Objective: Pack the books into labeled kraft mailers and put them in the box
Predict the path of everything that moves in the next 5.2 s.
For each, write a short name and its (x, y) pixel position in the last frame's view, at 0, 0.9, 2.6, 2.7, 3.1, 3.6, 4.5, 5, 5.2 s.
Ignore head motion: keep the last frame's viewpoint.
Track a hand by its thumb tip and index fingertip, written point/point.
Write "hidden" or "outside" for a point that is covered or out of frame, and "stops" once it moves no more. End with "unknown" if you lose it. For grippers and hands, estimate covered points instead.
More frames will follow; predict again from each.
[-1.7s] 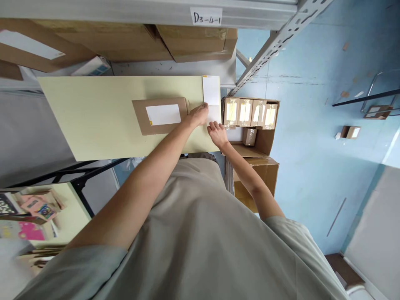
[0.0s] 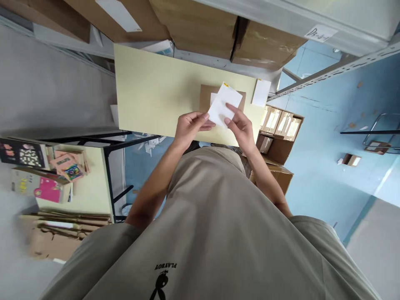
white label with yellow corner mark: (224, 105) (130, 108) (135, 85) (146, 83) (180, 93) (210, 104) (218, 111) (224, 104) (225, 103)
left hand: (213, 110)/(209, 118) (127, 111)/(129, 113) unknown
right hand: (222, 119)/(221, 105) (122, 111)/(136, 108) (137, 86)/(155, 100) (149, 85)/(163, 99) (178, 90)/(184, 100) (228, 105)/(228, 113) (233, 109)/(233, 117) (232, 104)/(235, 108) (234, 102)/(235, 108)

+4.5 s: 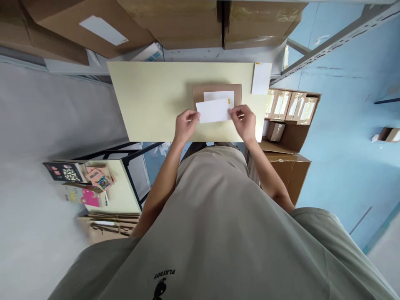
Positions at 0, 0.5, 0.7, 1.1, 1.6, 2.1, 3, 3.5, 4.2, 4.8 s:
white label with yellow corner mark: (213, 111) (220, 100) (220, 100) (221, 99) (221, 99) (221, 99) (220, 100) (218, 100) stops
left hand: (201, 111)/(197, 117) (207, 101)/(204, 104) (208, 99)/(204, 102) (209, 99)/(205, 102) (208, 97)/(205, 102) (209, 97)/(206, 101) (208, 104)/(207, 103) (214, 100)/(214, 94) (217, 110)/(210, 93) (216, 118)/(216, 101)
right hand: (227, 108)/(230, 114) (227, 100)/(232, 103) (228, 98)/(232, 102) (230, 97)/(233, 103) (234, 97)/(234, 103) (234, 98)/(235, 103) (229, 97)/(233, 102) (224, 102)/(224, 94) (215, 107)/(223, 91) (213, 107)/(219, 91)

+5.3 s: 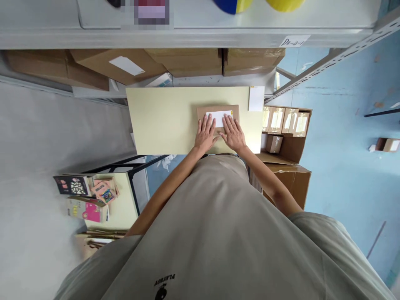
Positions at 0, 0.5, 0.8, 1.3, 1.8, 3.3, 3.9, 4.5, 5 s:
kraft cardboard mailer: (218, 119) (217, 119) (216, 119) (222, 134) (223, 140) (273, 152) (286, 145) hidden hidden
left hand: (221, 138)/(216, 119) (213, 142)/(210, 123) (205, 143)/(192, 127) (201, 133)/(200, 132) (205, 144)/(203, 142) (271, 147)/(273, 142) (274, 157)/(275, 150) (178, 174)/(180, 163) (117, 236)/(120, 222)
right hand: (219, 131)/(222, 117) (225, 134)/(224, 121) (236, 135)/(241, 123) (242, 131)/(240, 134) (240, 143)/(241, 142) unknown

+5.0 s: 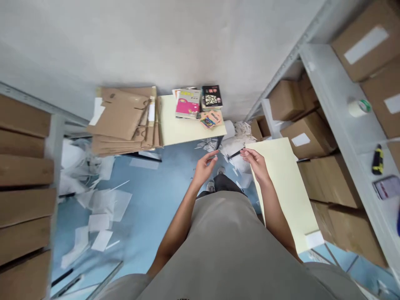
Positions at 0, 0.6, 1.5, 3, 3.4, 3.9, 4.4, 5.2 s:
black crossword book: (212, 96) (212, 96) (212, 96) (212, 102) (212, 99) (195, 94) (147, 120) (168, 110)
left hand: (218, 157)/(220, 152) (189, 118)/(190, 119) (179, 114)/(178, 112) (189, 110)/(190, 109) (191, 111)/(191, 111) (186, 95)/(186, 101) (134, 122)/(136, 122) (153, 107)/(161, 116)
right hand: (244, 151)/(242, 150) (202, 110)/(204, 117) (184, 105)/(187, 108) (214, 105)/(220, 104) (217, 102)/(219, 103) (198, 95)/(204, 102) (145, 125)/(154, 126) (167, 113)/(175, 121)

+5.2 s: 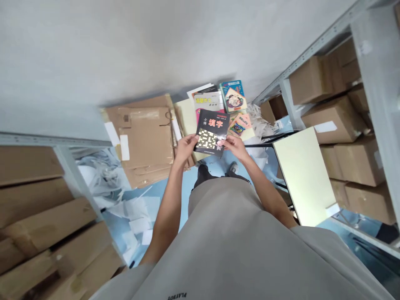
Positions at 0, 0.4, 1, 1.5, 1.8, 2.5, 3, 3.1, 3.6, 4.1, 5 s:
black crossword book: (212, 132) (329, 152) (383, 184) outside outside outside outside outside outside outside outside
left hand: (199, 134)/(200, 136) (302, 150)/(290, 148) (357, 174)/(340, 168) (367, 175)/(359, 170) (385, 160)/(370, 150) (389, 170)/(369, 162) outside/(379, 157) outside/(379, 155) (395, 154)/(376, 148) (391, 171)/(371, 165) (395, 165)/(384, 157)
right hand: (219, 141)/(220, 142) (322, 162)/(310, 161) (370, 191)/(350, 187) (378, 171)/(376, 167) outside/(388, 170) (393, 175)/(379, 167) outside/(387, 170) outside/(392, 169) outside/(395, 171) (390, 169)/(384, 163) outside/(395, 172)

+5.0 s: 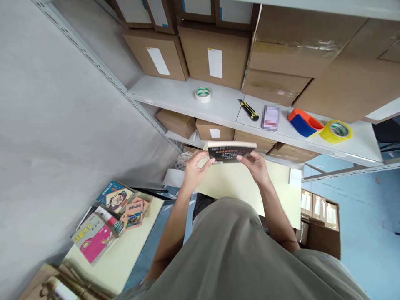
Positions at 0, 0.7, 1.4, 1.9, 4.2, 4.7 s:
black crossword book: (229, 152) (228, 156) (222, 153) (214, 152) (233, 148) hidden
left hand: (216, 158)/(212, 155) (211, 159)/(210, 153) (202, 154)/(205, 159) (210, 160)/(203, 151) (193, 183)/(192, 184) (201, 185)/(200, 186)
right hand: (236, 157)/(234, 153) (245, 152)/(241, 148) (234, 159)/(237, 164) (221, 164)/(218, 155) (199, 172)/(200, 172) (202, 174)/(205, 172)

